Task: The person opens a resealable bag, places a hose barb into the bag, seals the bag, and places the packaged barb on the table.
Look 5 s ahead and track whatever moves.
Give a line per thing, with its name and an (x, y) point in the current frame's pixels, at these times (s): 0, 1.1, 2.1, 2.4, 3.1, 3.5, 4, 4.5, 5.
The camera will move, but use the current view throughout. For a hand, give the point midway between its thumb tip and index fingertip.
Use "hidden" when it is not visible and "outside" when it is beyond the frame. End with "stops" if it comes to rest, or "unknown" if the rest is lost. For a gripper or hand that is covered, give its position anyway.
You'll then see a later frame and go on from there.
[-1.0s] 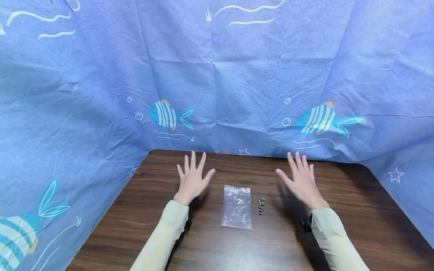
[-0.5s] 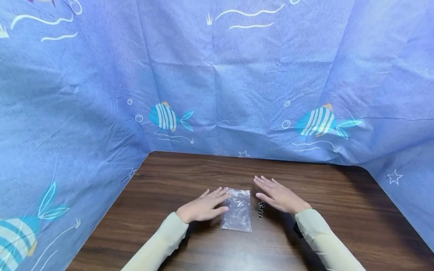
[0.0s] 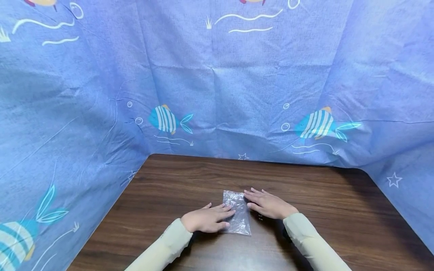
clear resealable plastic bag: (236, 213) (229, 207) (224, 199) (224, 199) (222, 200) stops
left hand: (233, 221) (228, 208) (230, 200) (233, 193) (237, 197) (236, 199) (237, 200) stops
right hand: (247, 202) (248, 214) (240, 216) (245, 203) (243, 200) (241, 200) (237, 199) stops

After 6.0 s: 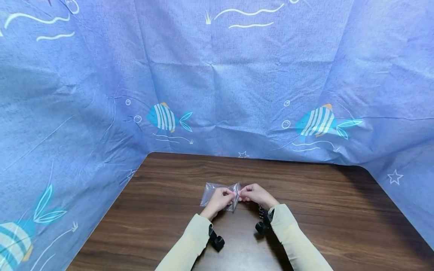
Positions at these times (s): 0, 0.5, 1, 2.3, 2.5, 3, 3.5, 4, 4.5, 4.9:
clear resealable plastic bag: (221, 196) (222, 195) (229, 197) stops
right hand: (240, 198) (242, 199) (245, 199) (253, 198) (252, 198) (251, 197) (251, 199) (263, 202) (264, 205) (264, 205)

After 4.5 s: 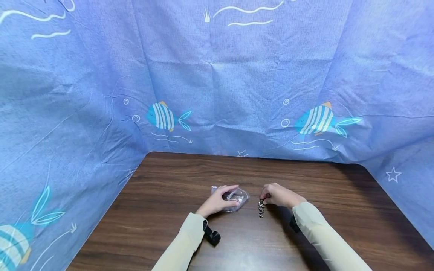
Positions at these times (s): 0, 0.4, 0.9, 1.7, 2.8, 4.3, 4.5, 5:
small metal hose barb: hidden (263, 201) (262, 201) (254, 194) (242, 192) hidden hidden hidden
right hand: (263, 204) (264, 204) (265, 204) (256, 195) (244, 195) (260, 204) stops

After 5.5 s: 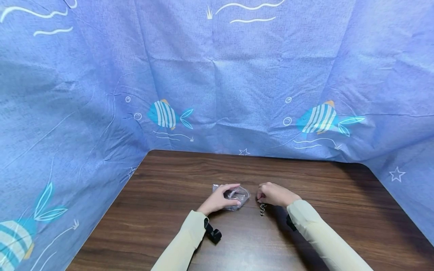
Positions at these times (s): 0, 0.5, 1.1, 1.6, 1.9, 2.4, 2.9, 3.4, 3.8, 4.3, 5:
small metal hose barb: (259, 200) (258, 198) (252, 195) (248, 191) (246, 189) (244, 189) hidden hidden hidden hidden hidden
right hand: (261, 203) (261, 201) (256, 195) (250, 193) (247, 192) (246, 193) (245, 193) (249, 195) (256, 197) (262, 200) (265, 203)

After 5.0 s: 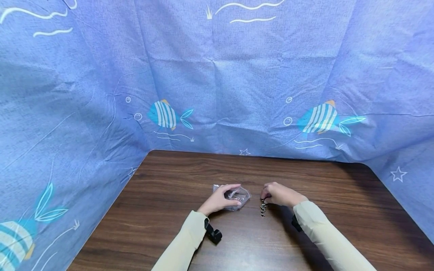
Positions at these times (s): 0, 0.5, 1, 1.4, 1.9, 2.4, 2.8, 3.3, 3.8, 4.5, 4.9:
small metal hose barb: (263, 200) (263, 200) (263, 200) (262, 198) (256, 192) (252, 191) (247, 188) (245, 189) hidden hidden hidden
right hand: (265, 203) (265, 203) (266, 202) (264, 199) (259, 194) (253, 192) (248, 190) (246, 192) (251, 195) (265, 205) (266, 207)

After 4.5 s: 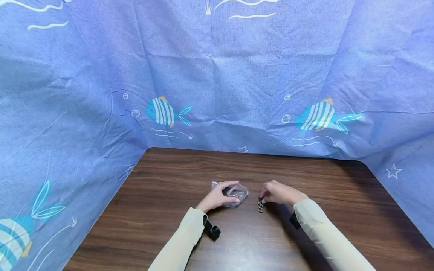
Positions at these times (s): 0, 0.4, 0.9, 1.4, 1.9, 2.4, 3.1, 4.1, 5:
small metal hose barb: hidden (262, 202) (262, 202) (263, 202) (258, 196) (249, 190) (244, 188) hidden hidden
right hand: (263, 202) (264, 204) (266, 206) (267, 205) (261, 197) (250, 192) (245, 192) (260, 200) (262, 203)

